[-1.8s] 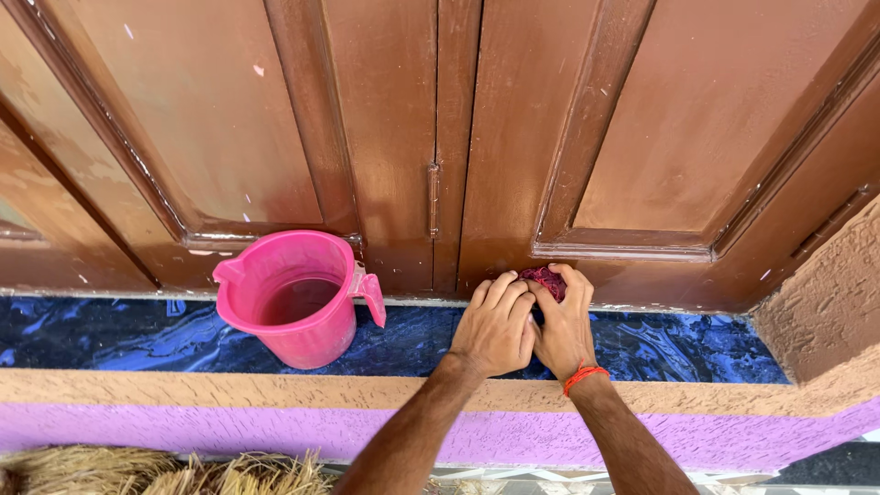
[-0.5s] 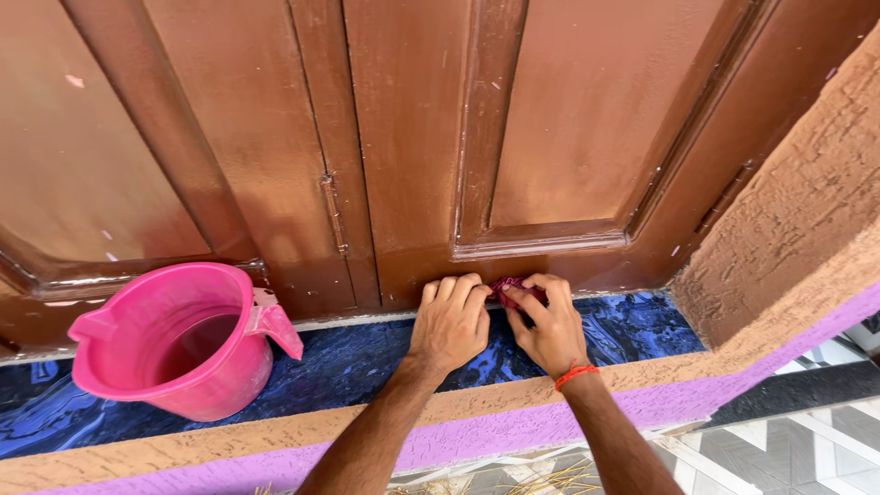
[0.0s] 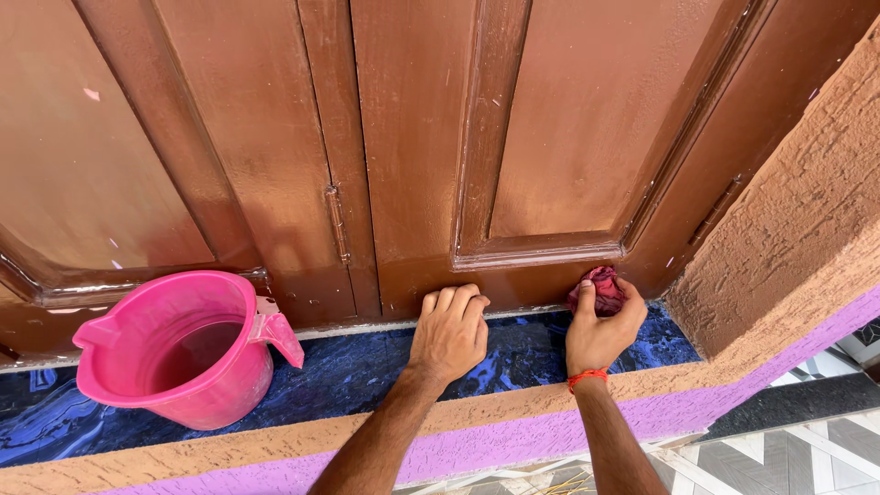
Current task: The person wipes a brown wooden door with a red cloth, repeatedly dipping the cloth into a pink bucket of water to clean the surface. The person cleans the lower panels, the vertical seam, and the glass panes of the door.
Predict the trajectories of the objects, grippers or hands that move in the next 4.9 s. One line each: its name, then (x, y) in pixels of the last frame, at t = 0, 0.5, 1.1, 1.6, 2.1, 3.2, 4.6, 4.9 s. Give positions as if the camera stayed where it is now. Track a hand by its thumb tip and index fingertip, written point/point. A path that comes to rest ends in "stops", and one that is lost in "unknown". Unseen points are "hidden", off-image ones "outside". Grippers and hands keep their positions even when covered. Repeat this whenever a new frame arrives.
red cloth: (600, 290) (518, 277) (605, 261) (614, 262) (616, 296) (649, 272) (658, 291) (655, 297)
left hand: (481, 318)/(484, 301) (476, 317)/(478, 295) (469, 313)/(472, 287) (476, 319)/(484, 298) stops
right hand: (589, 284)/(613, 279) (507, 281)/(521, 265) (592, 253)/(606, 246) (609, 265)/(624, 258) (604, 298)/(620, 293) (652, 268)/(665, 252) (654, 287)/(664, 287) (653, 299)/(665, 300)

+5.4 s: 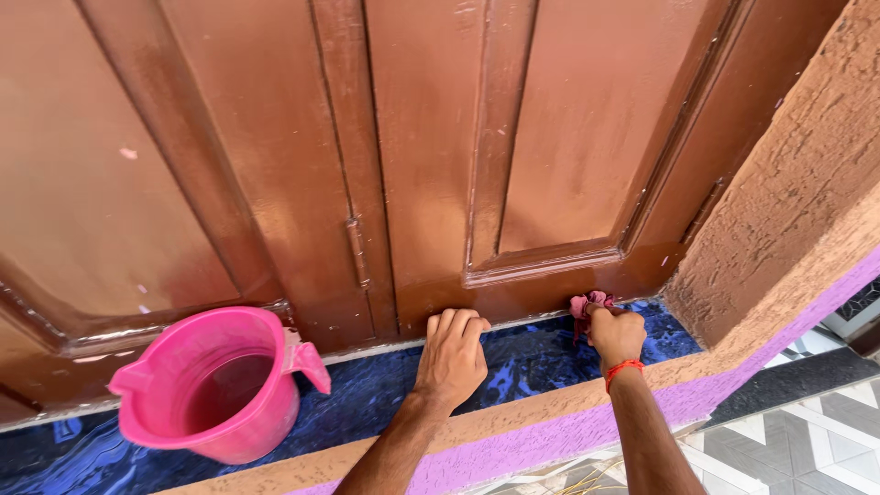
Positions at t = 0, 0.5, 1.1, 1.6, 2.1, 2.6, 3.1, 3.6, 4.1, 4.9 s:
red cloth: (591, 309) (512, 327) (460, 347) (575, 319) (509, 337) (424, 338) (422, 321) (417, 335) (424, 326) (428, 339)
left hand: (477, 339)/(486, 328) (434, 363)/(441, 353) (421, 372)/(424, 360) (417, 361)/(415, 339) (411, 369)/(417, 360) (401, 376)/(407, 367) (404, 381)/(406, 370) (408, 381)/(408, 370) (405, 380)/(405, 369) (403, 384)/(405, 378)
right hand: (590, 305)/(589, 317) (515, 322)/(514, 332) (458, 345)/(463, 336) (574, 318)/(580, 309) (504, 331)/(524, 320) (417, 331)/(441, 315) (415, 341)/(418, 334) (414, 357)/(415, 345) (413, 349)/(422, 333) (426, 357)/(434, 325)

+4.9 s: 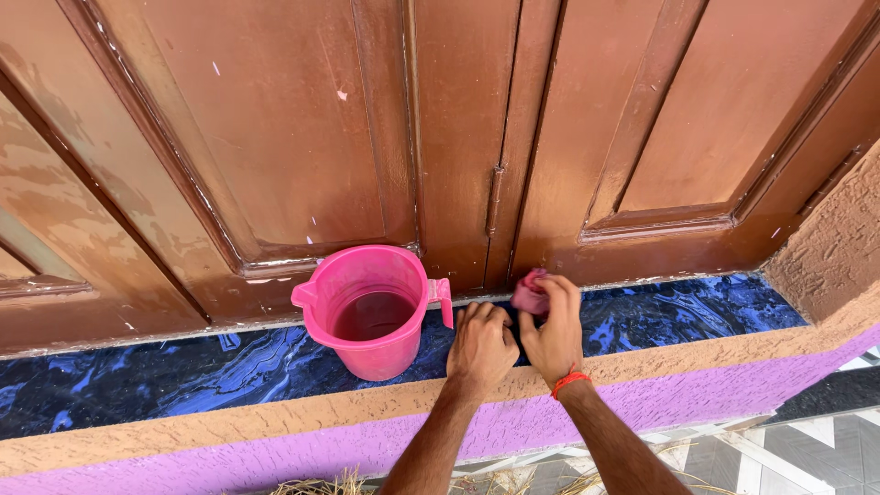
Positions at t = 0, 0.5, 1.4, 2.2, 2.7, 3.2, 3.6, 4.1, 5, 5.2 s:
red cloth: (532, 292) (542, 288) (507, 252) (515, 180) (524, 124) (506, 137) (559, 107) outside (555, 127) (580, 58)
left hand: (502, 331)/(502, 326) (504, 331)/(506, 326) (520, 313)/(511, 286) (477, 193)/(483, 103) (471, 171)/(481, 89) (467, 158)/(478, 48) (493, 182)/(499, 79) (585, 43)/outside (546, 198)/(538, 161) (566, 164)/(564, 96)
right hand: (529, 308)/(540, 278) (536, 317)/(527, 280) (516, 276)/(497, 240) (529, 211)/(519, 171) (554, 153)/(530, 111) (489, 180)/(496, 125) (566, 158)/(548, 101) outside (563, 176)/(545, 129) (606, 96)/(573, 48)

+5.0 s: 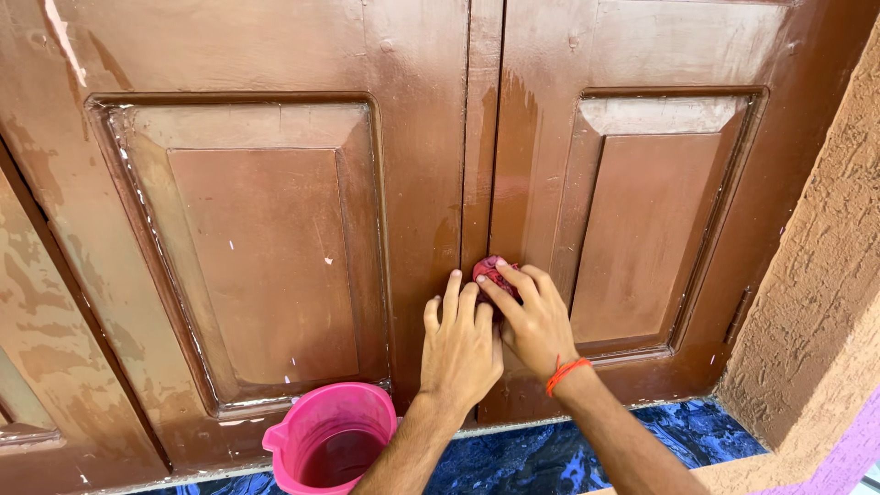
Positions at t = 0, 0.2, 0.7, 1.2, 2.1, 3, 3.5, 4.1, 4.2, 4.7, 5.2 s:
red cloth: (494, 276) (502, 234) (529, 156) (526, 235) (527, 313) (513, 263) (503, 359) (501, 392) (498, 397) (504, 397) (514, 384)
small pink plastic bucket: (334, 443) (334, 443) (334, 443) (334, 443) (334, 443) (334, 443) (334, 443) (334, 443) (334, 443) (352, 455) (406, 455)
left hand: (494, 329)/(485, 300) (503, 304)/(495, 257) (514, 224)/(517, 180) (517, 277)/(521, 253) (474, 322)/(479, 239) (464, 308)/(481, 248) (467, 307)/(478, 246) (457, 370)/(454, 311) (412, 391)/(395, 366) (314, 420)/(295, 416) (351, 426)/(352, 428)
right hand: (505, 311)/(485, 279) (525, 257)/(496, 229) (543, 182)/(519, 147) (550, 267)/(528, 233) (544, 340)/(518, 303) (524, 276)/(505, 250) (519, 385)/(492, 351) (514, 410)/(493, 383) (504, 405)/(494, 387) (509, 400)/(498, 381) (507, 363)/(499, 356)

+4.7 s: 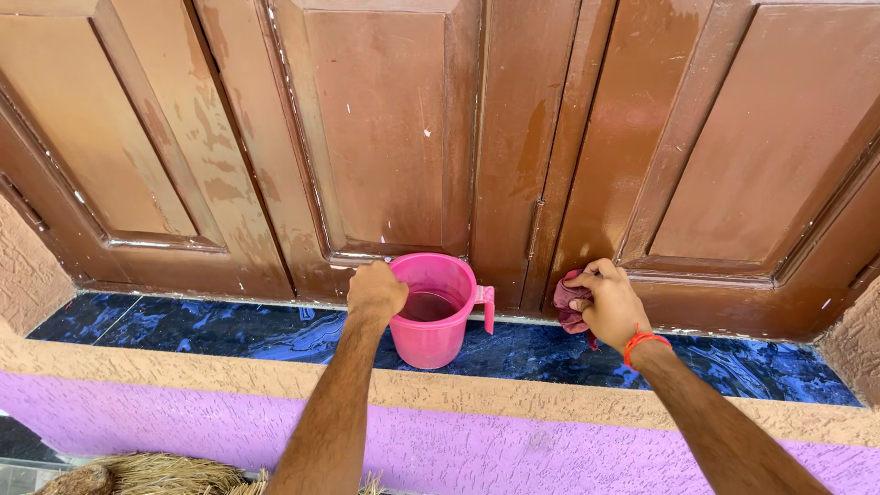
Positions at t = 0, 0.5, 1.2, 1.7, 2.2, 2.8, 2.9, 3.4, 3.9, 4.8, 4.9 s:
red cloth: (572, 301) (585, 290) (617, 258) (615, 262) (538, 196) (529, 246) (526, 271) (545, 257) (630, 307) (646, 282) (647, 284)
small pink plastic bucket: (429, 309) (473, 317) (602, 336) (643, 341) (644, 338) (644, 338) (644, 338) (644, 338) (636, 343) (649, 348) (649, 348)
left hand: (399, 284)/(384, 280) (430, 294)/(430, 298) (545, 311)/(551, 314) (612, 300)/(583, 310) (481, 232)/(498, 249) (499, 251)/(503, 272) (502, 256)/(504, 276) (521, 238)/(542, 254) (610, 284)/(598, 276) (628, 307)/(618, 273) (636, 308)/(626, 285)
right hand: (576, 304)/(569, 286) (582, 270)/(575, 263) (619, 249)/(616, 235) (618, 255)/(621, 236) (539, 200)/(549, 173) (520, 258)/(534, 241) (518, 280)/(530, 262) (541, 271)/(549, 229) (646, 326)/(645, 293) (646, 275)/(639, 258) (651, 274)/(641, 256)

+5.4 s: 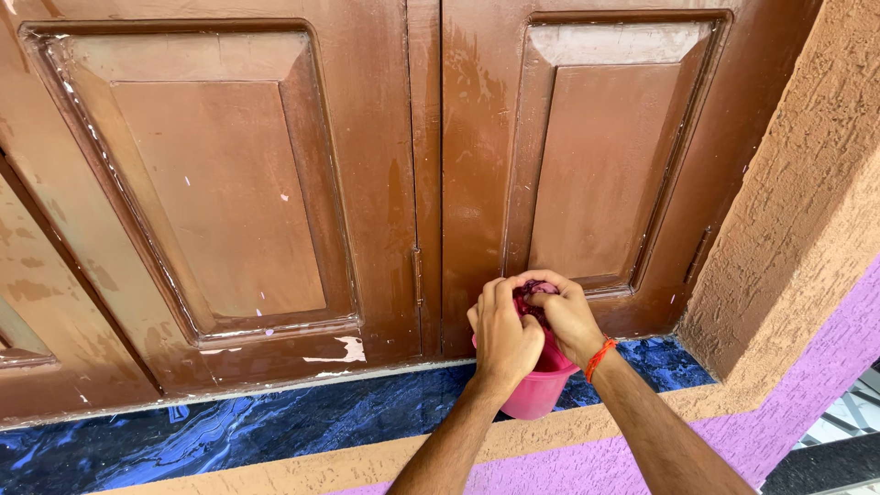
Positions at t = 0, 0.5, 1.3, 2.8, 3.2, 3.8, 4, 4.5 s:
red cloth: (535, 296) (536, 324) (533, 324) (528, 314) (530, 315) (534, 304) (532, 296) (514, 277)
left hand: (524, 315)/(517, 278) (521, 338)/(520, 301) (518, 340)/(517, 307) (512, 338)/(499, 299) (511, 337)/(500, 300) (511, 331)/(503, 305) (503, 333)/(499, 307) (528, 298)/(498, 275)
right hand: (529, 299)/(521, 281) (528, 280)/(539, 307) (524, 284)/(528, 307) (531, 283)/(531, 308) (532, 284)/(532, 307) (545, 269)/(526, 283) (545, 277)/(533, 268) (526, 272)/(530, 264)

